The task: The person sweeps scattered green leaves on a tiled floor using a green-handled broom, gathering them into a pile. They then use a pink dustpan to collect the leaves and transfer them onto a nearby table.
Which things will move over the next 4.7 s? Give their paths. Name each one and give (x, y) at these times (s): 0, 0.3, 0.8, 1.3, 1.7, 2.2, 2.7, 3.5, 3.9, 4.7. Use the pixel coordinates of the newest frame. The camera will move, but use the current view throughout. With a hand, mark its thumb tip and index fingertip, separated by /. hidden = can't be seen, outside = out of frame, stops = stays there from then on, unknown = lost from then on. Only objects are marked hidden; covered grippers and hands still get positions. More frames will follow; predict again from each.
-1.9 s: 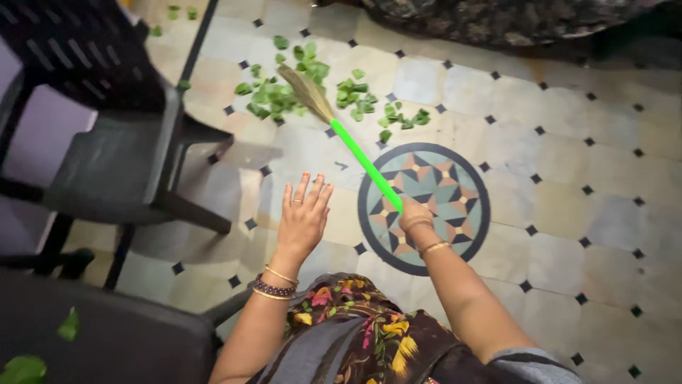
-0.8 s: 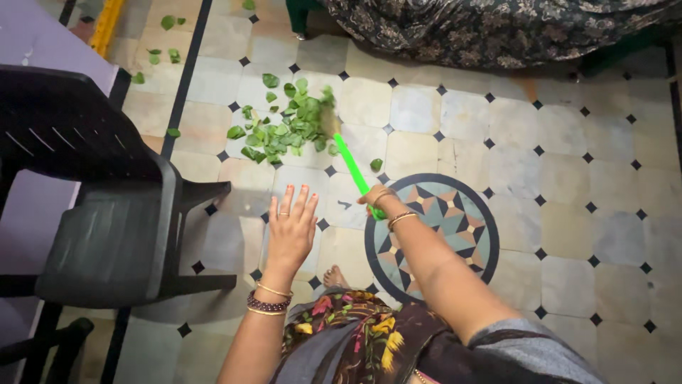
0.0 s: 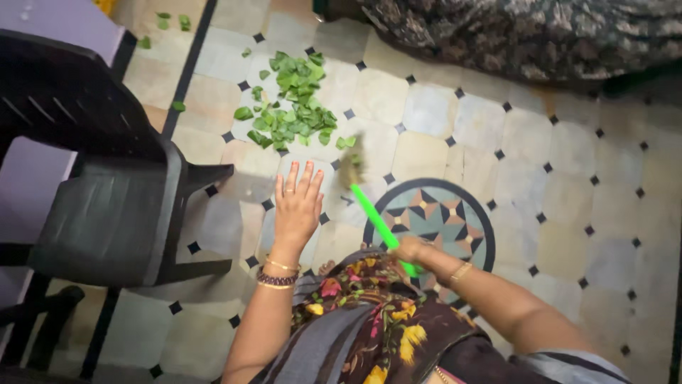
green-handled broom: (368, 207) (325, 131) (378, 181) (345, 116) (376, 153) (332, 76) (361, 51) (336, 44) outside outside
pile of green leaves: (292, 107) (295, 95) (295, 81) (298, 78) (299, 71) (275, 21) outside outside outside outside
left hand: (322, 198)/(321, 173) (324, 196)/(321, 172) (326, 183)/(320, 158) (335, 182)/(329, 159) (327, 172)/(320, 149) (297, 153)/(287, 130) (266, 87)/(254, 62) (314, 2)/outside (306, 19)/outside (279, 11)/outside
right hand: (389, 256)/(393, 251) (343, 174)/(349, 176) (403, 226)/(408, 225) (374, 167)/(376, 164) (448, 168)/(443, 153) (378, 115)/(383, 106) (375, 96)/(386, 100) (356, 72)/(364, 74) outside outside

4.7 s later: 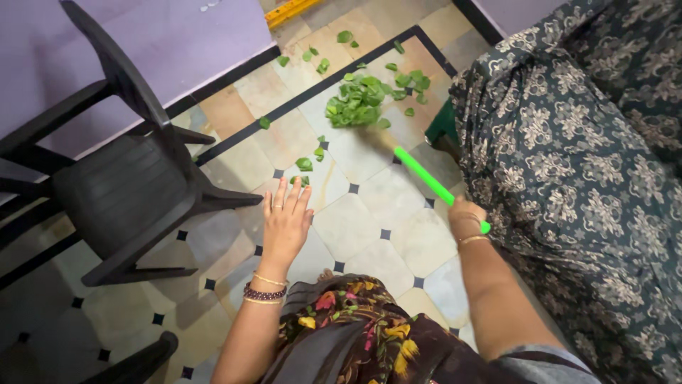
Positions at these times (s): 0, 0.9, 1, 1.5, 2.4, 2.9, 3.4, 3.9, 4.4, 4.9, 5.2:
green-handled broom: (418, 169) (362, 181) (367, 164) (335, 143) (367, 82) (379, 123) (400, 54) (308, 59) (346, 44) (399, 94) (431, 76)
pile of green leaves: (363, 101) (360, 77) (360, 77) (360, 77) (365, 12) outside outside outside outside outside outside
left hand: (311, 211)/(308, 188) (274, 209)/(267, 186) (269, 210)/(261, 188) (229, 204)/(217, 184) (267, 120)/(262, 100) (304, 71)/(302, 50) (309, 59)/(305, 39) (294, 32)/(291, 12) (275, 19)/outside outside outside
right hand: (454, 201)/(459, 200) (401, 217)/(411, 213) (399, 205)/(410, 203) (358, 206)/(370, 208) (370, 124)/(379, 137) (417, 163)/(428, 163) (398, 101)/(401, 112) (332, 116)/(340, 121) (346, 87)/(354, 97) (419, 147)/(432, 152) (440, 116)/(450, 121)

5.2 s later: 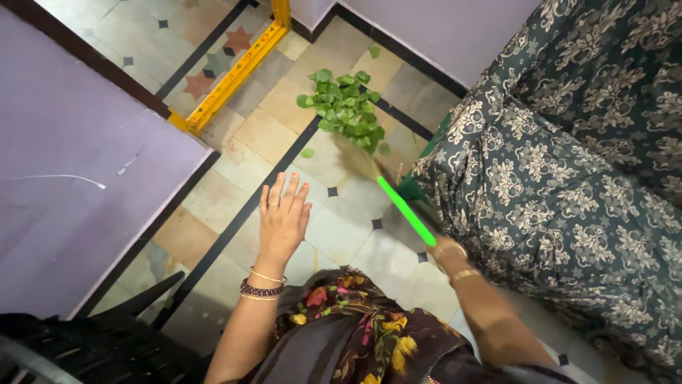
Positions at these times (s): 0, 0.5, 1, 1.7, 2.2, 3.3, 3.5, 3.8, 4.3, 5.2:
green-handled broom: (395, 198) (366, 168) (362, 179) (261, 174) (287, 131) (330, 79) (325, 109) (340, 82) (321, 167) (297, 98)
pile of green leaves: (346, 107) (373, 88) (349, 91) (349, 91) (330, 78) outside outside outside outside outside
left hand: (309, 206)/(306, 186) (324, 195)/(321, 176) (323, 188)/(321, 168) (210, 159)/(204, 139) (154, 154)/(148, 135) (231, 26)/(231, 5) (242, 21)/(245, 1) (256, 21)/(264, 1) (239, 22)/(251, 4) outside
right hand: (421, 246)/(431, 241) (395, 237)/(404, 241) (393, 223)/(402, 220) (305, 226)/(315, 218) (290, 184)/(303, 184) (334, 140)/(347, 144) (346, 158)/(357, 162) (352, 146)/(360, 149) (269, 212)/(282, 221) (252, 159)/(267, 162)

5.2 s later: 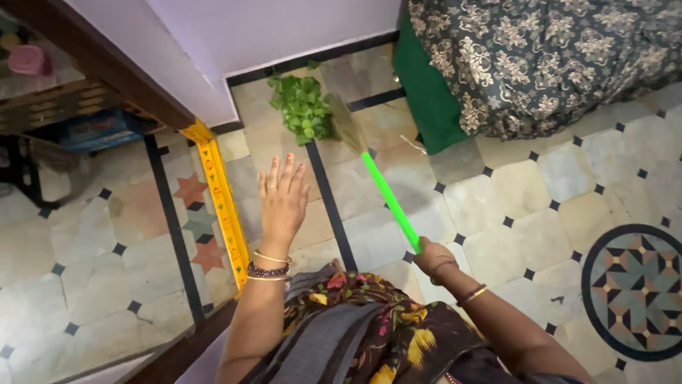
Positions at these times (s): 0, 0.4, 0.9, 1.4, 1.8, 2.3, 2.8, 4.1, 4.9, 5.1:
green-handled broom: (378, 178) (360, 192) (359, 133) (411, 103) (375, 88) (379, 125) (367, 108) (384, 74) (395, 121) (386, 94)
pile of green leaves: (302, 106) (304, 104) (296, 98) (310, 83) (310, 83) (316, 59) (310, 71) (302, 60) (292, 88) (292, 88)
left hand: (307, 188)/(302, 166) (299, 184)/(293, 162) (296, 171)/(290, 150) (295, 151)/(285, 130) (312, 130)/(302, 111) (322, 116)/(312, 98) (315, 137)/(304, 118) (312, 138)/(302, 120) (337, 107)/(327, 88) (343, 101)/(334, 83)
right hand: (416, 254)/(421, 243) (376, 239)/(381, 242) (402, 194)/(407, 183) (422, 141)/(432, 141) (402, 128)/(409, 123) (462, 165)/(464, 154) (424, 119)/(427, 120) (451, 103)/(452, 91) (424, 153)/(426, 155) (413, 125)/(415, 131)

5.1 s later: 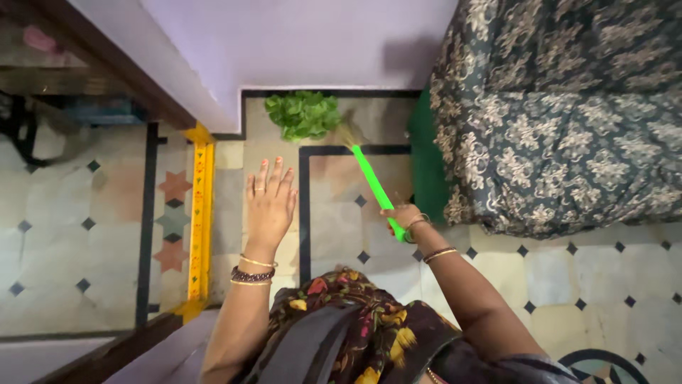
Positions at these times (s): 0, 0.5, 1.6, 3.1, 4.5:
green-handled broom: (367, 171) (396, 139) (398, 88) (375, 119) (360, 137)
pink dustpan: hidden hidden outside (225, 118) (272, 156)
pile of green leaves: (302, 114) (302, 114) (302, 114) (302, 114) (291, 103)
left hand: (296, 189)/(291, 170) (334, 157)/(333, 136) outside (236, 162)/(220, 154) (267, 177)/(259, 174)
right hand: (384, 210)/(386, 215) (416, 172)/(415, 179) (393, 80)/(391, 88) (431, 181)/(428, 155) (385, 163)/(390, 151)

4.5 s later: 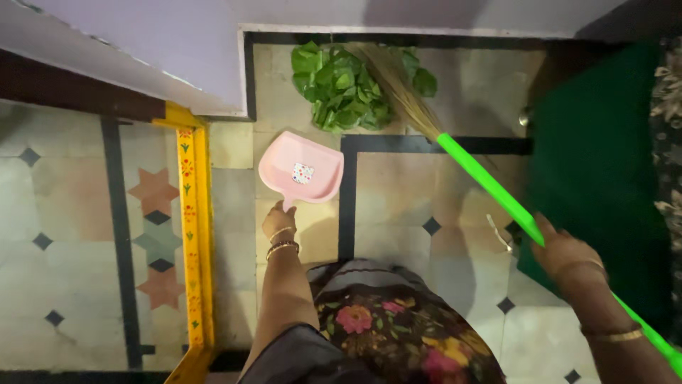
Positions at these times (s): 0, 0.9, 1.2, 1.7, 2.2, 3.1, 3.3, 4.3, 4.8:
green-handled broom: (475, 171) (492, 210) (539, 196) (541, 243) (562, 277) outside outside outside outside
pink dustpan: (302, 171) (318, 134) (318, 136) (296, 132) (298, 107) outside outside outside outside
pile of green leaves: (343, 87) (317, 103) (320, 117) (304, 87) (306, 54) (446, 50) (508, 93) outside outside
left hand: (294, 208)/(280, 200) (308, 173)/(297, 164) (301, 194)/(288, 182) (270, 245)/(247, 223) (271, 263)/(245, 235) outside/(496, 356) outside outside outside
right hand: (531, 245)/(538, 214) (595, 357)/(598, 312) (656, 360)/(671, 310) outside/(661, 361) outside outside outside outside outside

